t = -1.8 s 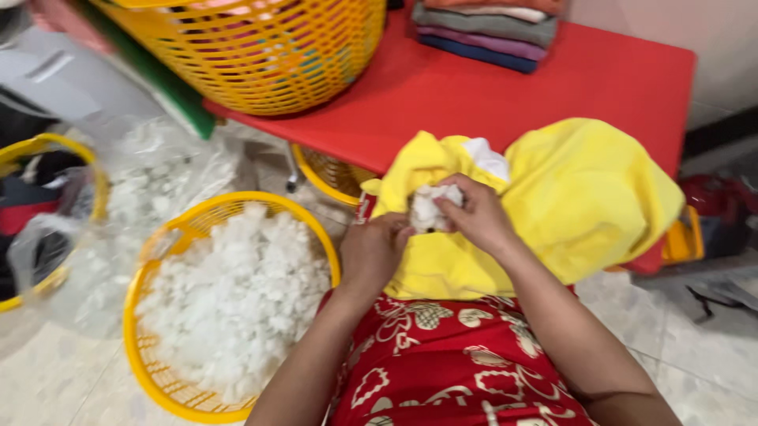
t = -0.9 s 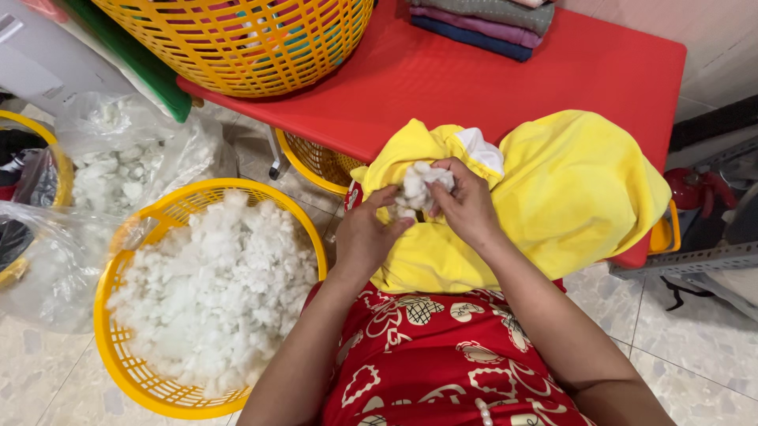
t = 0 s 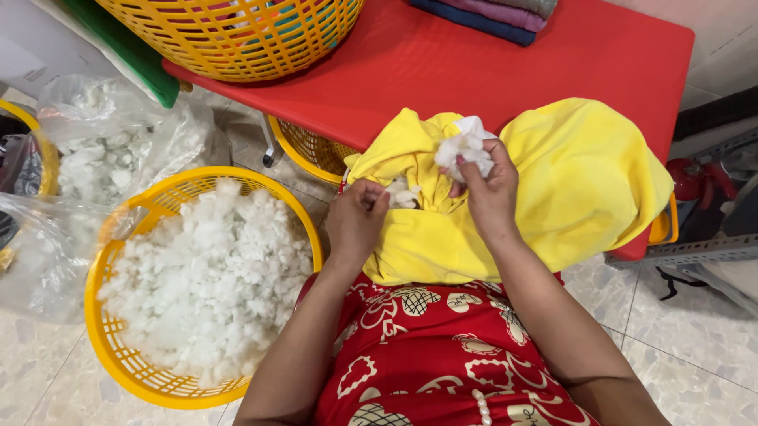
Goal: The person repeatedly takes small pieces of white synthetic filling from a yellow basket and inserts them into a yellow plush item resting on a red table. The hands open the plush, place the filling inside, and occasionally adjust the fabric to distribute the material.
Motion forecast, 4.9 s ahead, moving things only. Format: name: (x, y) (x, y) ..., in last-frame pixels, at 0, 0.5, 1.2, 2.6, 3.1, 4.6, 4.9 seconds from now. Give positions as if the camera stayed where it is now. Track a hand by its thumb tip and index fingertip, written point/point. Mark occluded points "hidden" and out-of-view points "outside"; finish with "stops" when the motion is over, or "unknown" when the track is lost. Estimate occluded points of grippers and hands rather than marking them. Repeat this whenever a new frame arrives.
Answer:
clump of white filling: (465, 154) (431, 178) (409, 196) (457, 181) (454, 185) (427, 188) (441, 178)
left hand: (387, 196)/(382, 195) (389, 193)/(385, 182) (397, 196)/(398, 186) (254, 182)/(241, 174) (308, 257)/(299, 238) (419, 192)/(408, 182) (379, 172)/(372, 168)
right hand: (459, 161)/(465, 152) (437, 189)/(435, 154) (409, 200)/(413, 192) (440, 187)/(441, 186) (439, 190)/(438, 183) (427, 195)/(425, 190) (443, 186)/(437, 184)

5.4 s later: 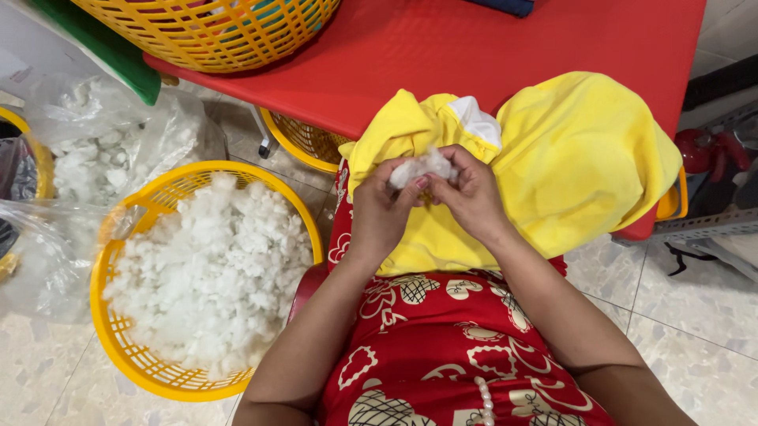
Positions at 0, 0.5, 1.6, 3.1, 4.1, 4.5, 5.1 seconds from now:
yellow plush cover: (512, 176) (512, 176) (512, 176) (511, 173) (530, 176) (517, 173) (515, 171)
clump of white filling: (422, 169) (414, 174) (406, 185) (254, 190) hidden hidden hidden
small tuft of white filling: hidden hidden hidden hidden (407, 181) (434, 163) (388, 164)
left hand: (423, 180)/(417, 163) (408, 182)/(413, 169) (418, 183)/(417, 174) (261, 184)/(249, 166) (316, 189)/(310, 171) (431, 179)/(422, 146) (386, 167)/(388, 152)
right hand: (429, 179)/(431, 160) (425, 180)/(422, 171) (421, 199)/(426, 185) (422, 194)/(419, 179) (415, 182)/(413, 173) (442, 172)/(439, 163) (420, 198)/(407, 179)

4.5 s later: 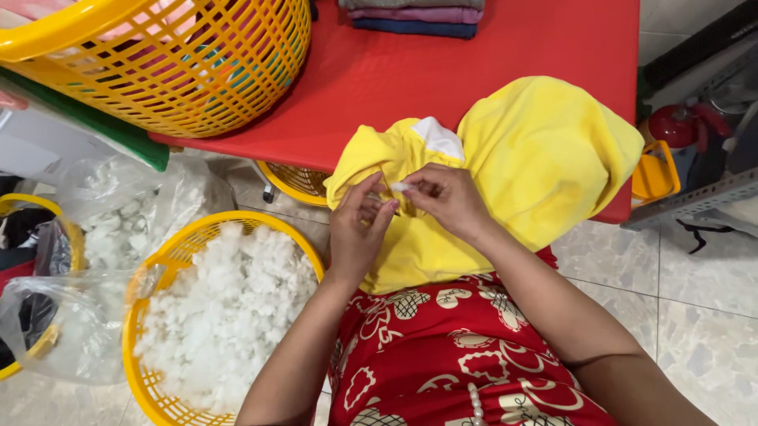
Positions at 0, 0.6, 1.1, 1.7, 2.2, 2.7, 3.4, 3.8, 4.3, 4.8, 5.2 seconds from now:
yellow plush cover: (476, 183) (474, 182) (475, 182) (475, 182) (475, 182) (475, 180) (480, 185) (488, 170) stops
small tuft of white filling: (399, 187) (357, 195) (374, 202) (379, 200) (371, 216) (234, 231) hidden hidden hidden hidden hidden
small tuft of white filling: hidden hidden hidden hidden hidden hidden (370, 184) (370, 184) (396, 158) (387, 161) (385, 163)
left hand: (396, 203)/(382, 175) (355, 198)/(355, 184) (365, 209)/(361, 194) (367, 207)/(357, 195) (384, 213)/(384, 198) (243, 230)/(238, 221) (363, 217)/(344, 194) (361, 190)/(334, 162) (388, 200)/(371, 173) (393, 182)/(380, 171) (381, 178)/(380, 163)
right hand: (407, 194)/(404, 185) (393, 221)/(377, 206) (398, 203)/(395, 193) (396, 204)/(398, 196) (388, 225)/(390, 214) (386, 225)/(380, 210) (399, 207)/(383, 167) (407, 177)/(399, 154) (400, 173)/(403, 165) (403, 176)/(407, 166) (398, 186)/(390, 154)

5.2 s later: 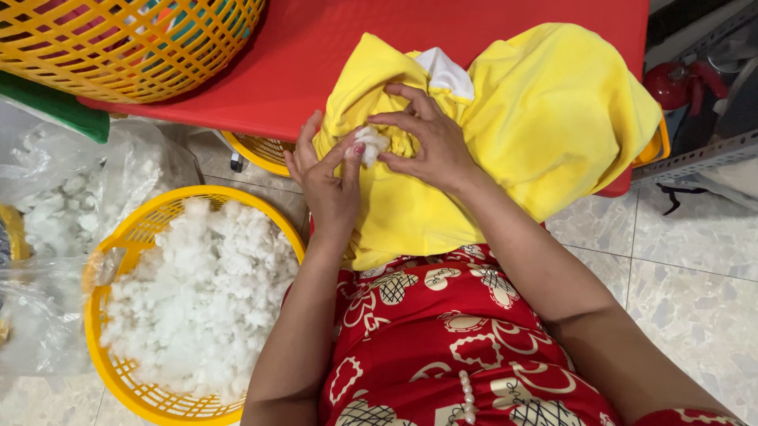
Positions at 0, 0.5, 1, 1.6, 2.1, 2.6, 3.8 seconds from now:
small tuft of white filling: (368, 143) (350, 153) (361, 152) (364, 146) (372, 142) (375, 138) (371, 144)
left hand: (362, 149)/(360, 132) (371, 151)/(353, 140) (356, 148)/(353, 146) (321, 143)/(316, 143) (385, 150)/(371, 132) (365, 149)/(361, 126) (360, 157)/(361, 149)
right hand: (382, 159)/(372, 121) (384, 143)/(382, 129) (386, 137)/(377, 124) (380, 136)/(381, 131) (386, 130)/(383, 123) (379, 151)/(367, 120) (375, 144)/(384, 138)

